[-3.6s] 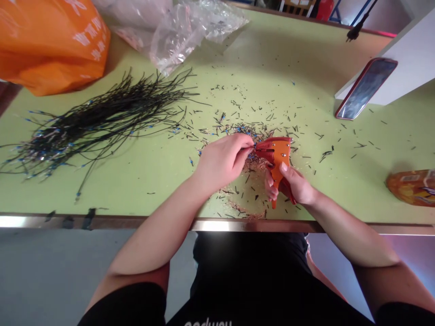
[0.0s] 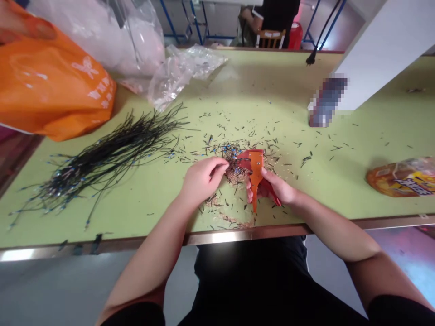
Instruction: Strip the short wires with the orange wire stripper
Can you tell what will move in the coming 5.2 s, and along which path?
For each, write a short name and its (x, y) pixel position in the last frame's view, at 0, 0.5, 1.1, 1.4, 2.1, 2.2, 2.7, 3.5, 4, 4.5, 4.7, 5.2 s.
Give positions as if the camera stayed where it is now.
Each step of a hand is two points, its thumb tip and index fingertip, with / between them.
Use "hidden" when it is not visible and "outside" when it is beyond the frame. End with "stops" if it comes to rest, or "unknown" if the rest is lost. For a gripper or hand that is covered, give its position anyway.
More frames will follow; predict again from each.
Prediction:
orange wire stripper: (256, 168) (261, 164) (253, 185) (262, 167) (272, 158) (271, 157) (263, 167) (262, 168) (262, 168) (262, 166) (263, 167) (265, 170)
short black wire: (235, 162) (272, 141) outside (320, 107) (239, 149) (243, 155) (247, 159) (246, 161) (246, 162) (245, 161) stops
left hand: (226, 166)/(227, 167) (236, 127)/(236, 126) (401, 75)/(320, 119) (386, 37)/(331, 51) (233, 150)/(234, 150) (234, 155)/(236, 155) (237, 160)/(238, 160) (236, 162)/(237, 159) (233, 163)/(236, 164) (228, 162)/(236, 165) (228, 158)/(235, 163) (230, 157)/(238, 161)
right hand: (261, 167)/(249, 187) (259, 167)/(249, 181) (248, 193)/(240, 191) (257, 185)/(251, 179) (262, 176)/(256, 174) (261, 176)/(255, 174) (259, 186)/(252, 189) (255, 183)/(254, 191) (251, 180)/(260, 195) (253, 180)/(260, 195) (258, 183)/(256, 194) (259, 188)/(252, 194)

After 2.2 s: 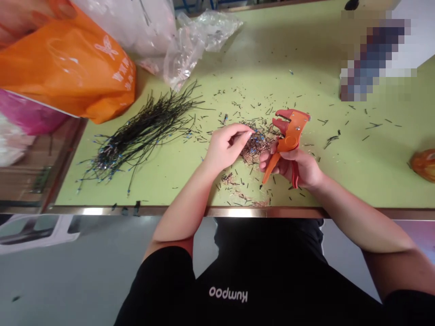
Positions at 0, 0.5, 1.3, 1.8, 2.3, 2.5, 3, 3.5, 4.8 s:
orange wire stripper: (292, 134) (281, 145) (280, 146) (280, 147) (281, 144) (281, 144) (284, 148) (329, 123) (294, 140)
short black wire: (259, 133) (263, 137) (263, 139) (262, 141) (261, 139) (261, 137) (261, 135) (228, 111) hidden
left hand: (250, 132)/(252, 133) (253, 138)/(254, 138) (251, 141)/(253, 137) (249, 142)/(252, 142) (244, 140)/(252, 143) (243, 136)/(251, 141) (246, 134)/(254, 138) (217, 112)/(218, 117) (265, 152)/(270, 154)
right hand: (279, 155)/(272, 153) (277, 165)/(269, 168) (272, 162)/(270, 171) (268, 158)/(276, 175) (271, 158)/(276, 175) (275, 161)/(272, 173) (276, 166)/(268, 174) (314, 134)/(305, 141) (291, 145)/(275, 157)

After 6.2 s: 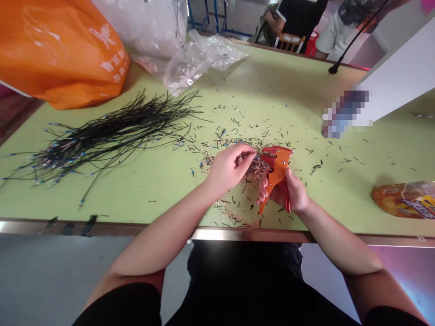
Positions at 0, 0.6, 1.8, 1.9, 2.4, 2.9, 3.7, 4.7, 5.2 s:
orange wire stripper: (278, 167) (279, 167) (357, 161) (330, 155) (278, 166) (284, 163) (287, 159) (322, 121) (306, 140)
short black wire: (264, 154) (265, 156) hidden hidden (267, 167) (271, 170) (266, 156) hidden hidden
left hand: (253, 155)/(254, 155) (251, 157)/(255, 156) (196, 116)/(213, 123) (218, 126)/(221, 131) (260, 167)/(260, 169) (263, 173)/(261, 179) (253, 161)/(260, 163) (248, 153)/(247, 154) (247, 152)/(246, 152)
right hand: (287, 166)/(265, 186) (284, 170)/(268, 189) (341, 158)/(326, 169) (319, 158)/(304, 165) (280, 173)/(263, 174) (288, 168)/(268, 166) (291, 159)/(270, 178) (324, 135)/(325, 125) (293, 142)/(286, 150)

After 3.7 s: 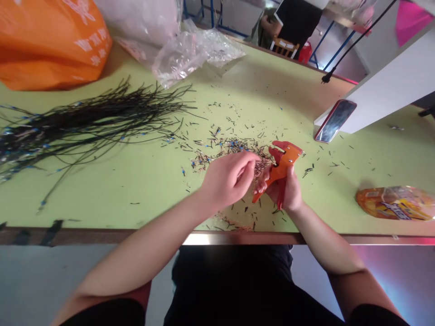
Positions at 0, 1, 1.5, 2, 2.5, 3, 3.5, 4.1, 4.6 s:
orange wire stripper: (284, 162) (314, 126) (301, 144) (273, 171) (275, 169) (274, 174) (301, 177) (274, 172) (282, 168)
short black wire: (265, 158) hidden hidden (260, 159) (258, 158) (253, 162) (257, 164) (263, 168) (269, 172)
left hand: (251, 163)/(258, 165) (245, 154)/(243, 155) (244, 153)/(243, 152) (250, 159)/(252, 160) (247, 158)/(250, 157) (237, 161)/(244, 165) (206, 137)/(218, 139) (255, 168)/(256, 168) (261, 174)/(262, 177)
right hand: (288, 162)/(266, 180) (316, 139)/(317, 131) (289, 146)/(282, 152) (273, 175)/(259, 192) (272, 174)/(261, 191) (266, 176)/(265, 196) (295, 183)/(286, 195) (276, 178)/(255, 179) (287, 172)/(257, 168)

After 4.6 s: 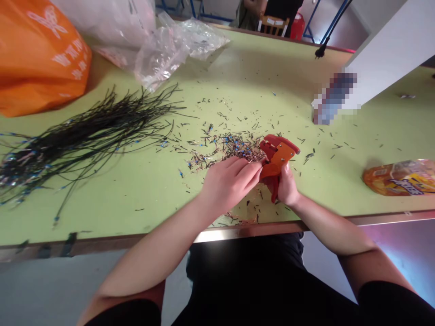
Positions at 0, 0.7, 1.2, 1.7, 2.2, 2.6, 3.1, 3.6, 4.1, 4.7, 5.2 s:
orange wire stripper: (279, 158) (277, 158) (267, 160) (260, 159) (270, 152) (266, 154) stops
short black wire: (264, 163) (265, 167) (265, 169) (252, 154) (253, 139) (248, 144) (250, 146) (248, 150) stops
left hand: (256, 166)/(258, 169) (260, 171)/(260, 176) (264, 166)/(263, 172) (248, 149)/(248, 153) (235, 146)/(245, 140) (234, 147)/(240, 147) (234, 146)/(241, 147) (236, 149)/(239, 149) (234, 151)/(237, 154) (237, 150)/(241, 156) (239, 151)/(240, 156)
right hand: (284, 161)/(254, 161) (285, 160)/(256, 178) (271, 163)/(251, 182) (254, 181)/(246, 179) (269, 171)/(256, 179) (269, 173)/(257, 183) (273, 174)/(259, 187) (265, 174)/(264, 190) (262, 173)/(262, 190) (262, 175)/(255, 187) (267, 172)/(260, 188)

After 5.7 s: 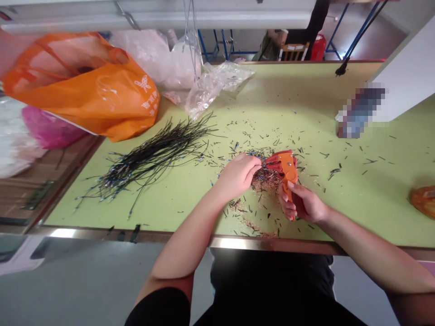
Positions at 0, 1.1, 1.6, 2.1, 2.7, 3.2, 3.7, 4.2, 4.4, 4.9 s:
orange wire stripper: (288, 169) (289, 173) (290, 174) (294, 175) (300, 160) (286, 172) (289, 173) (290, 175) (393, 155) (296, 167)
left hand: (259, 166)/(260, 170) (245, 162)/(256, 169) (246, 161)/(256, 169) (252, 161)/(257, 172) (255, 164)/(258, 167) (258, 167)/(258, 172) (251, 168)/(253, 179) (250, 169)/(253, 181) (239, 158)/(242, 168) (256, 167)/(257, 171)
right hand: (286, 182)/(288, 200) (295, 194)/(282, 203) (294, 198)/(283, 207) (292, 198)/(285, 205) (303, 178)/(288, 184) (290, 192)/(280, 202) (288, 191)/(288, 205) (300, 197)/(289, 210) (379, 156)/(374, 167) (298, 187)/(284, 193)

